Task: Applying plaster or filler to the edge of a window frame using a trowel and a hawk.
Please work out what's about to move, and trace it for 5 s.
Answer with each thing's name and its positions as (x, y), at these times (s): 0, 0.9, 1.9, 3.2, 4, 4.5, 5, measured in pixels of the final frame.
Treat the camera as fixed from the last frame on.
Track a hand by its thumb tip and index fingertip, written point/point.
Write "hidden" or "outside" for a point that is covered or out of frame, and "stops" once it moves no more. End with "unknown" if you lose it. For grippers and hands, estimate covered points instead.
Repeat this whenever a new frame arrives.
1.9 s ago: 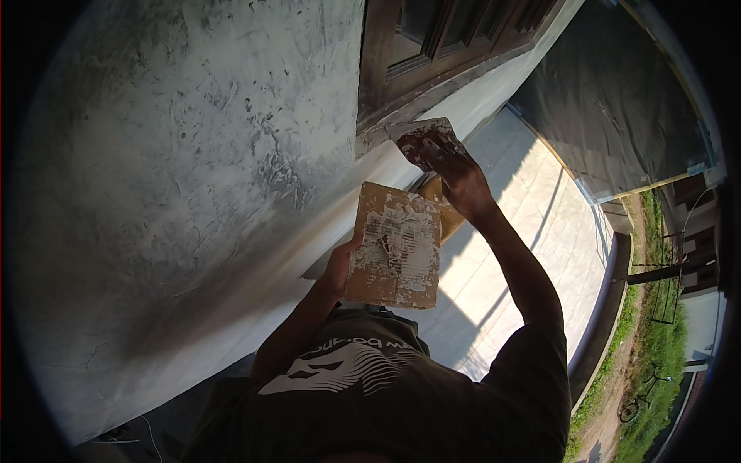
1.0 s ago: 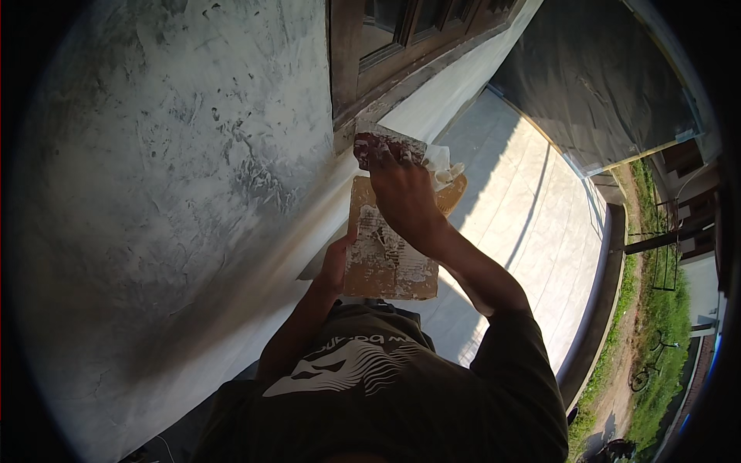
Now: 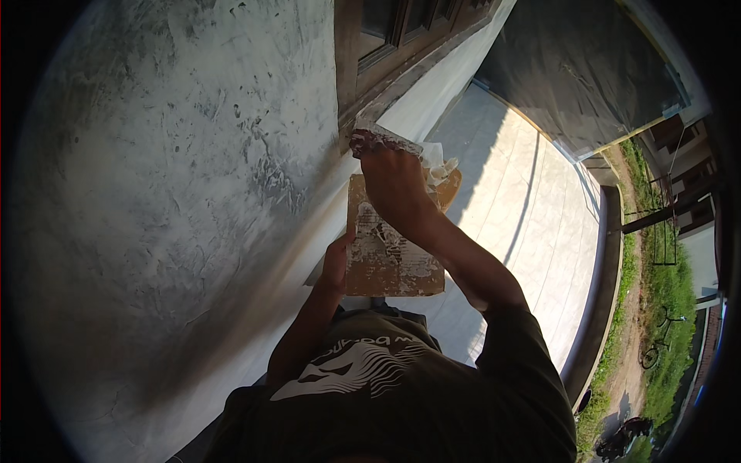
plaster-smeared brown board (hawk): (393, 240) (387, 240) (389, 245) (406, 225) (412, 207) (434, 228) (443, 251)
wide scraper with dark red grip: (386, 140) (416, 126) (408, 119) (372, 134) (466, 209) (459, 240) (451, 267)
left hand: (352, 229)/(372, 224) (351, 233)/(373, 229) (348, 237)/(371, 234) (370, 230)/(388, 218) (381, 221)/(398, 207) (413, 241)/(425, 224) (422, 273)/(431, 256)
right hand: (374, 170)/(372, 167) (422, 137)/(422, 132) (434, 139)/(426, 118) (392, 168)/(372, 141) (482, 221)/(477, 198) (481, 249)/(479, 238) (476, 279)/(477, 265)

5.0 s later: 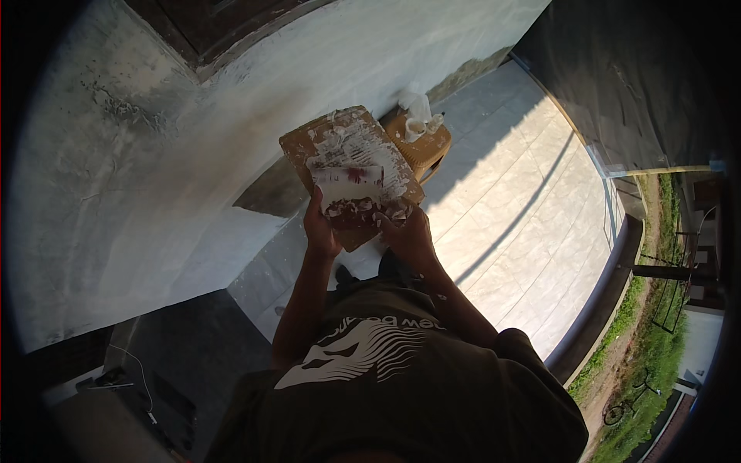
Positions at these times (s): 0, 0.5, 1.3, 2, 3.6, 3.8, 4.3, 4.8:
plaster-smeared brown board (hawk): (351, 174) (362, 171) (345, 193) (362, 181) (409, 150) (410, 152) stops
wide scraper with dark red grip: (353, 193) (355, 192) (344, 218) (360, 200) (398, 171) stops
small white tub of filler: (415, 128) (415, 128) (395, 144) (433, 135) (459, 114) (459, 118) (458, 120) (462, 124)
left hand: (315, 189)/(337, 177) (333, 197)/(340, 182) (319, 218)/(326, 212) (338, 200)/(345, 195) (375, 162)/(392, 159) (376, 163)/(395, 162) stops
right hand: (378, 216)/(390, 203) (454, 167)/(446, 162) (387, 153)/(402, 140) (426, 144)/(431, 126) (453, 134)/(447, 102) (451, 136)/(449, 110) (447, 137)/(441, 111) (453, 138)/(450, 118)

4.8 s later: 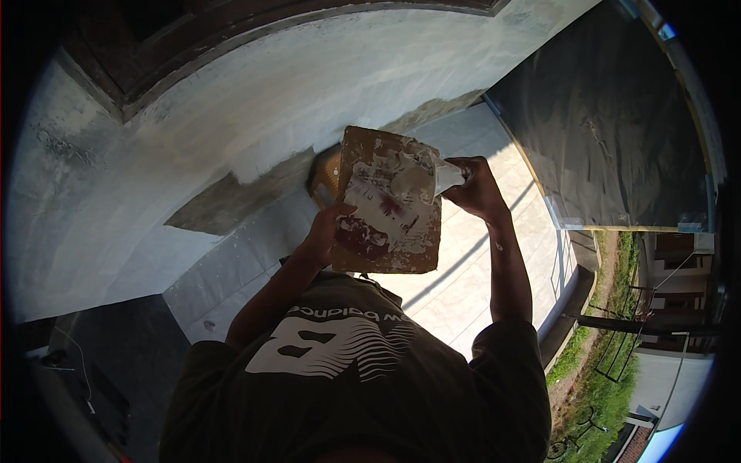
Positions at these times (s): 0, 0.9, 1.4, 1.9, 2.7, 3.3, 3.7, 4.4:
plaster-smeared brown board (hawk): (389, 201) (391, 200) (394, 200) (385, 196) (388, 191) (386, 190) (383, 184) (383, 181)
wide scraper with dark red grip: (373, 220) (375, 220) (377, 219) (374, 212) (374, 210) (373, 205) (370, 202) (369, 198)
small white tub of filler: (447, 176) (455, 170) (450, 172) (439, 191) (455, 177) (465, 189) (461, 197) (489, 212)
left hand: (351, 207)/(367, 207) (349, 207)/(366, 205) (351, 207)/(368, 205) (353, 203)/(371, 199) (348, 201)/(366, 195) (347, 198)/(365, 192) (345, 196)/(364, 186) (343, 193)/(357, 180)
right hand: (435, 190)/(436, 168) (453, 181)/(449, 164) (450, 182)/(448, 164) (445, 199)/(446, 185) (449, 192)/(455, 174) (457, 200)/(462, 181) (456, 211)/(463, 187) (476, 224)/(481, 195)

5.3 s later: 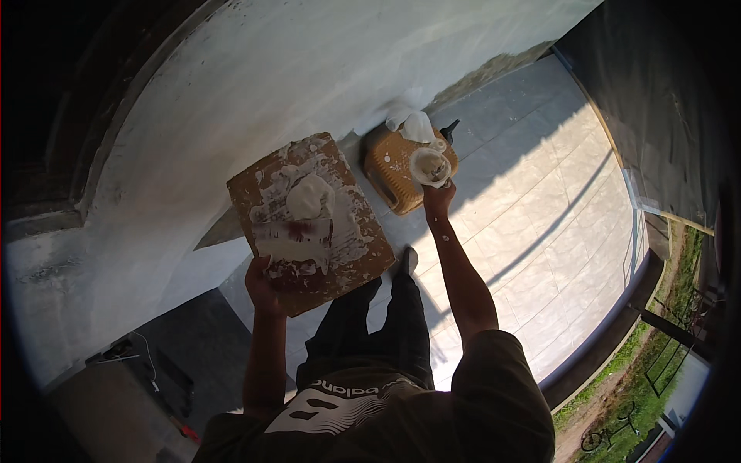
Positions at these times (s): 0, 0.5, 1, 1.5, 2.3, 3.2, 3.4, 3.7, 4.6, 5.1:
plaster-smeared brown board (hawk): (310, 221) (319, 232) (327, 229) (339, 226) hidden (351, 222) (351, 223) (351, 223) (354, 223) (344, 238)
wide scraper with dark red grip: (293, 252) (303, 265) (311, 260) (324, 257) hidden (337, 249) (337, 250) (339, 250) (349, 241) (349, 251)
small white tub of filler: (430, 167) (404, 157) (413, 161) (417, 161) (411, 168) (409, 158) (410, 158) (408, 158) (403, 206) (403, 206)
left hand: (263, 259)/(277, 238) (274, 269)/(289, 253) (282, 266)/(296, 249) (292, 262)/(307, 245) unknown
right hand: (418, 174)/(430, 163) (400, 165)/(408, 161) (404, 168)/(420, 161) (407, 172)/(420, 162) (397, 184)/(418, 158) (399, 169)/(418, 150) (396, 171)/(417, 151) (397, 174)/(418, 151) (399, 264)/(411, 243) (369, 273)/(378, 256)

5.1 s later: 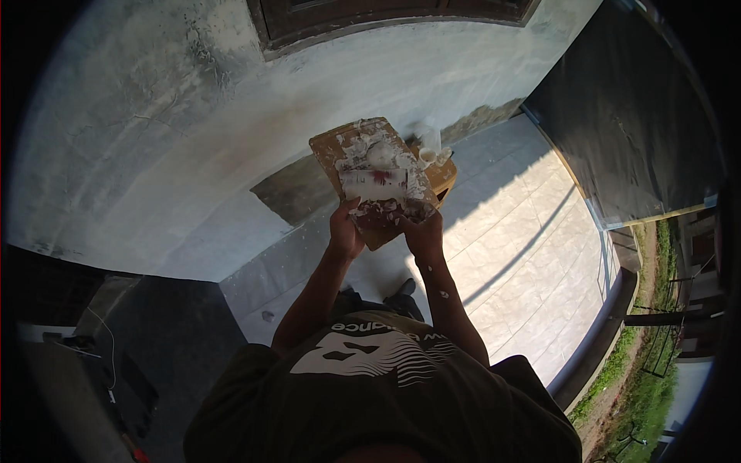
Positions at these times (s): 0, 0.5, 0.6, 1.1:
plaster-smeared brown board (hawk): (373, 182) (367, 193) (363, 199) (348, 205)
wide scraper with dark red grip: (375, 194) (395, 210) (400, 218) (395, 225)
left hand: (354, 198)/(370, 185) (333, 203)/(356, 189) (334, 210)/(353, 195) (326, 223)/(340, 205)
right hand: (393, 213)/(400, 202) (421, 227)/(414, 217) (431, 232)/(422, 222) (411, 244)/(413, 226)

